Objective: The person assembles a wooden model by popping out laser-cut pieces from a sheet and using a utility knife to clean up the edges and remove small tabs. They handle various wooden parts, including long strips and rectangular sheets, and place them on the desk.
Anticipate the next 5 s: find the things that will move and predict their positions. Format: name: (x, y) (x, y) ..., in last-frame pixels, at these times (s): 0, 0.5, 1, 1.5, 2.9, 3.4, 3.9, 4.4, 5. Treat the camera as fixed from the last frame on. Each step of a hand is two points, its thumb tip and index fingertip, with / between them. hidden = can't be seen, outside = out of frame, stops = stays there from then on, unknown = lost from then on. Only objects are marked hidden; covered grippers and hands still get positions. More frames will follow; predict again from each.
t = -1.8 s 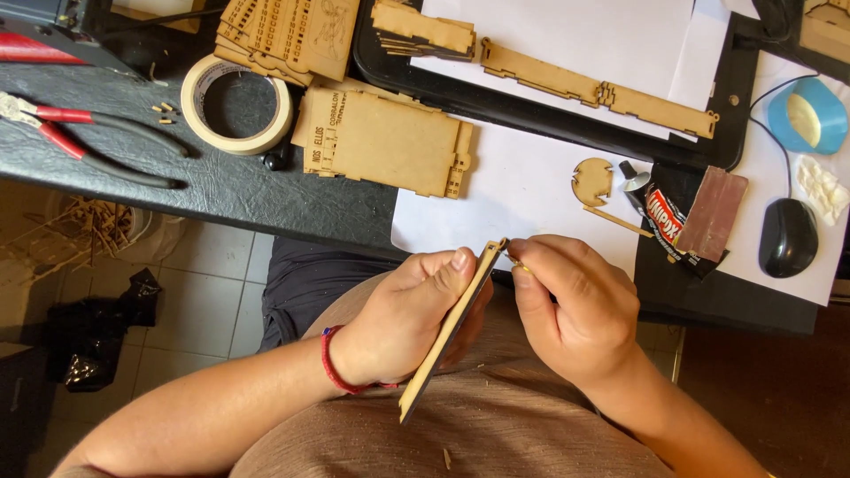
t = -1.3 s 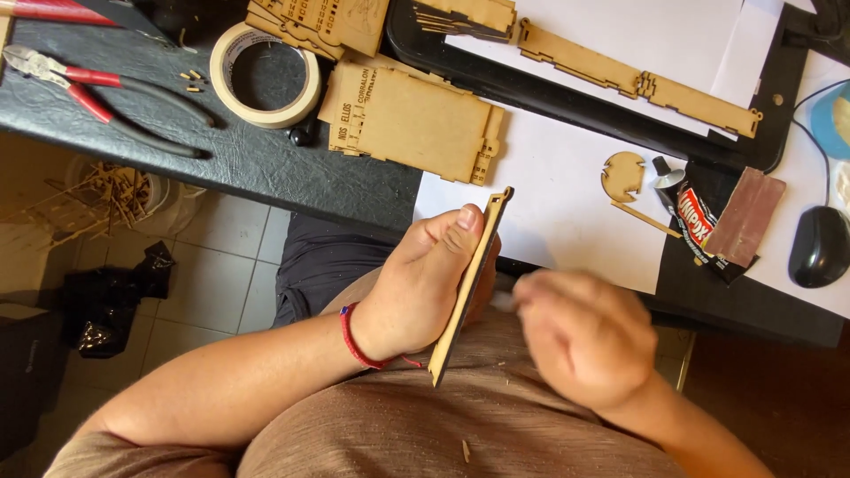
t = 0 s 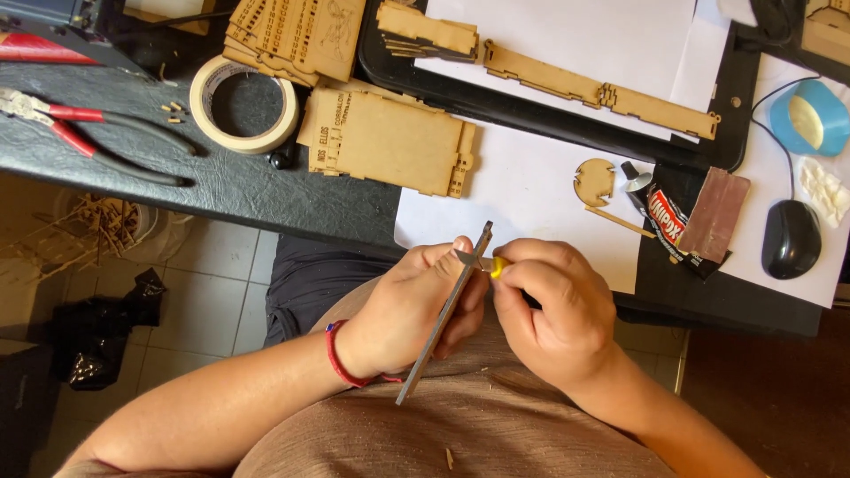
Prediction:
long notched wooden strip: (446, 312) (441, 291) (478, 302) (509, 298) (511, 264) (516, 274) (492, 279) (498, 308) (478, 261)
yellow utility knife: (499, 267) (466, 332) (567, 285) (619, 260) (525, 321) (523, 341) (520, 336) (535, 359) (535, 366)
left hand: (464, 232)/(470, 305) (442, 217)/(463, 280) (497, 288)/(463, 300) (496, 349)/(477, 368) (494, 303)/(498, 306) (496, 313)/(503, 313) (493, 325)/(498, 317) (495, 346)/(499, 342) (483, 303)/(485, 303)
right hand: (501, 264)/(505, 275) (471, 336)/(474, 335) (528, 265)/(517, 244) (572, 232)/(572, 244) (526, 323)/(521, 295) (525, 324)/(520, 306) (495, 333)/(524, 305) (524, 337)/(537, 328) (514, 390)/(517, 376)

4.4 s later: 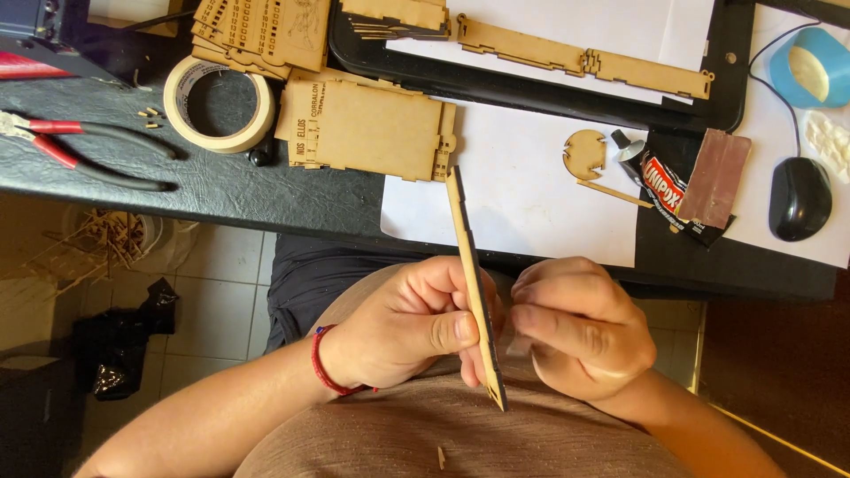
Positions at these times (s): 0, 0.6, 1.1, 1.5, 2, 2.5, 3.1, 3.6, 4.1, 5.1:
long notched wooden strip: (475, 289) (452, 244) (455, 239) (482, 263) (492, 269) (489, 272) (503, 258) (490, 234) (522, 269) (670, 68)
yellow utility knife: (518, 339) (518, 347) (525, 339) (507, 312) hidden hidden (559, 289) (526, 321) (613, 267) (725, 182)
left hand: (473, 329)/(481, 324) (458, 286)/(463, 285) (455, 281)/(457, 281) (475, 301)/(489, 298) (482, 304)/(490, 302) (480, 310)/(484, 308) (479, 299)/(467, 300) (464, 275)/(457, 278) (479, 278)/(485, 263) (320, 58)/outside
right hand: (507, 318)/(516, 307) (500, 372)/(499, 357) (510, 354)/(507, 340) (513, 300)/(514, 287) (515, 244)/(526, 245) (514, 285)/(529, 300) (514, 261)/(518, 268) (485, 304)/(500, 312) (550, 252)/(547, 256) (738, 79)/(730, 76)

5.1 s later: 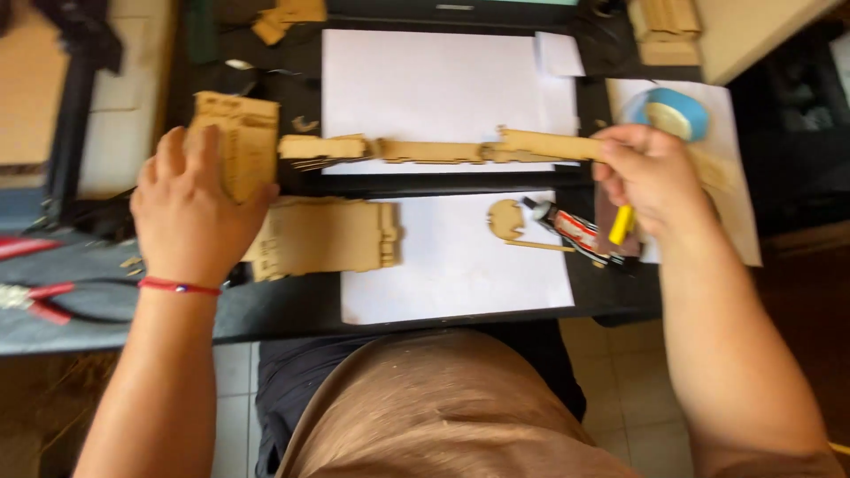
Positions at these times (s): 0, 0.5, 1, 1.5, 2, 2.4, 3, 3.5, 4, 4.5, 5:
yellow utility knife: (622, 220) (616, 207) (650, 212) (505, 302) (511, 307) (509, 333) (515, 327) (551, 353) (537, 310) (519, 310) (522, 315)
engraved wooden panel with two rows of holes: (234, 146) (227, 145) (163, 179) (410, 269) (435, 267) (420, 277) (399, 295) (400, 289) stops
left hand: (272, 193)/(213, 131) (252, 192)/(207, 129) (205, 245)/(131, 177) (400, 334)/(408, 285) (380, 301)/(366, 279) (425, 333)/(441, 292) (380, 296)/(388, 256) (369, 281)/(372, 263) (376, 290)/(370, 259) stops
right hand: (602, 144)/(596, 142) (594, 137)/(580, 140) (622, 119)/(617, 116) (464, 274)/(485, 293) (492, 280)/(494, 303) (468, 319)/(457, 306) (517, 346)/(507, 302) (567, 349)/(536, 325) (518, 316)/(514, 277) (491, 299)/(483, 286) (492, 305)/(486, 290)

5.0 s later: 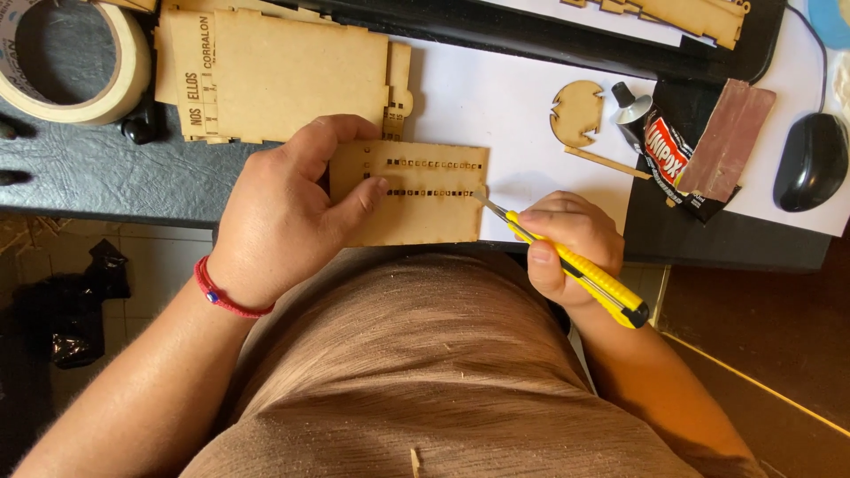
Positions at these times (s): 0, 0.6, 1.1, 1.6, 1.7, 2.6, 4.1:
yellow utility knife: (574, 266) (562, 265) (557, 263) (546, 263) (549, 264) (526, 261) (570, 229)
right hand: (537, 245)/(528, 216) (522, 243)/(511, 214) (519, 242)/(507, 216) (506, 243)/(497, 216) (511, 243)/(500, 215) (485, 244)/(474, 215) (537, 205)/(524, 184)

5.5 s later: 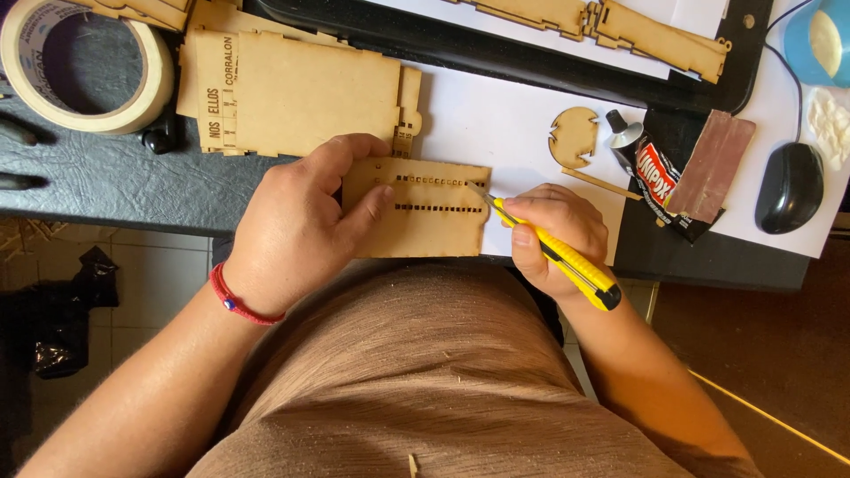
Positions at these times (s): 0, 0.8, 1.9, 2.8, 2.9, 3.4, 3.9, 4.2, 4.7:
yellow utility knife: (552, 250) (548, 253) (536, 247) (539, 253) (539, 253) (532, 258) (578, 197) (562, 213) (559, 212)
right hand: (521, 227)/(512, 204) (515, 235)/(508, 208) (504, 227)/(493, 203) (507, 229)/(496, 205) (507, 229)/(497, 205) (500, 233)/(494, 207) (549, 192)/(549, 176) (534, 205)/(524, 197) (527, 204)/(521, 196)

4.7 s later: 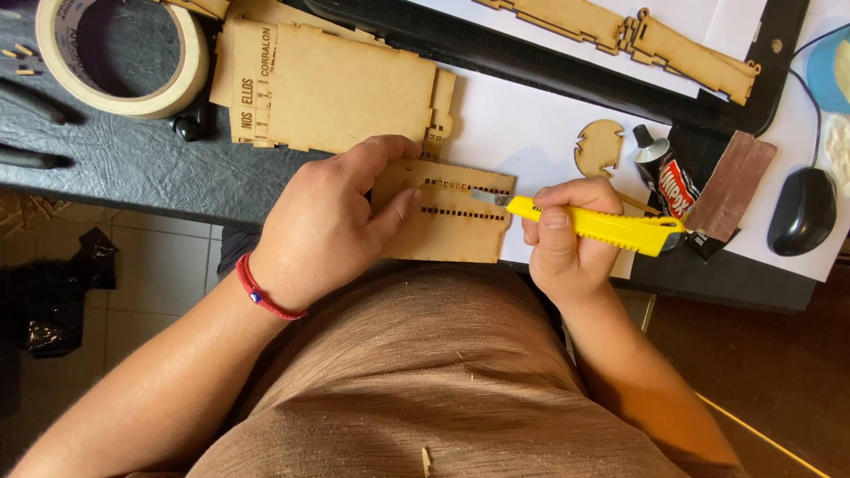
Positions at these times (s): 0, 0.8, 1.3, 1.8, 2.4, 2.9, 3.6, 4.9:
yellow utility knife: (586, 222) (593, 238) (576, 229) (581, 207) (594, 229) (583, 204) (621, 205) (576, 208)
right hand: (555, 212)/(547, 204) (565, 231)/(558, 213) (543, 224)/(536, 210) (546, 199)/(537, 193) (567, 223)/(553, 207) (549, 195)/(534, 191) (582, 207)/(553, 190) (546, 213)/(538, 188)

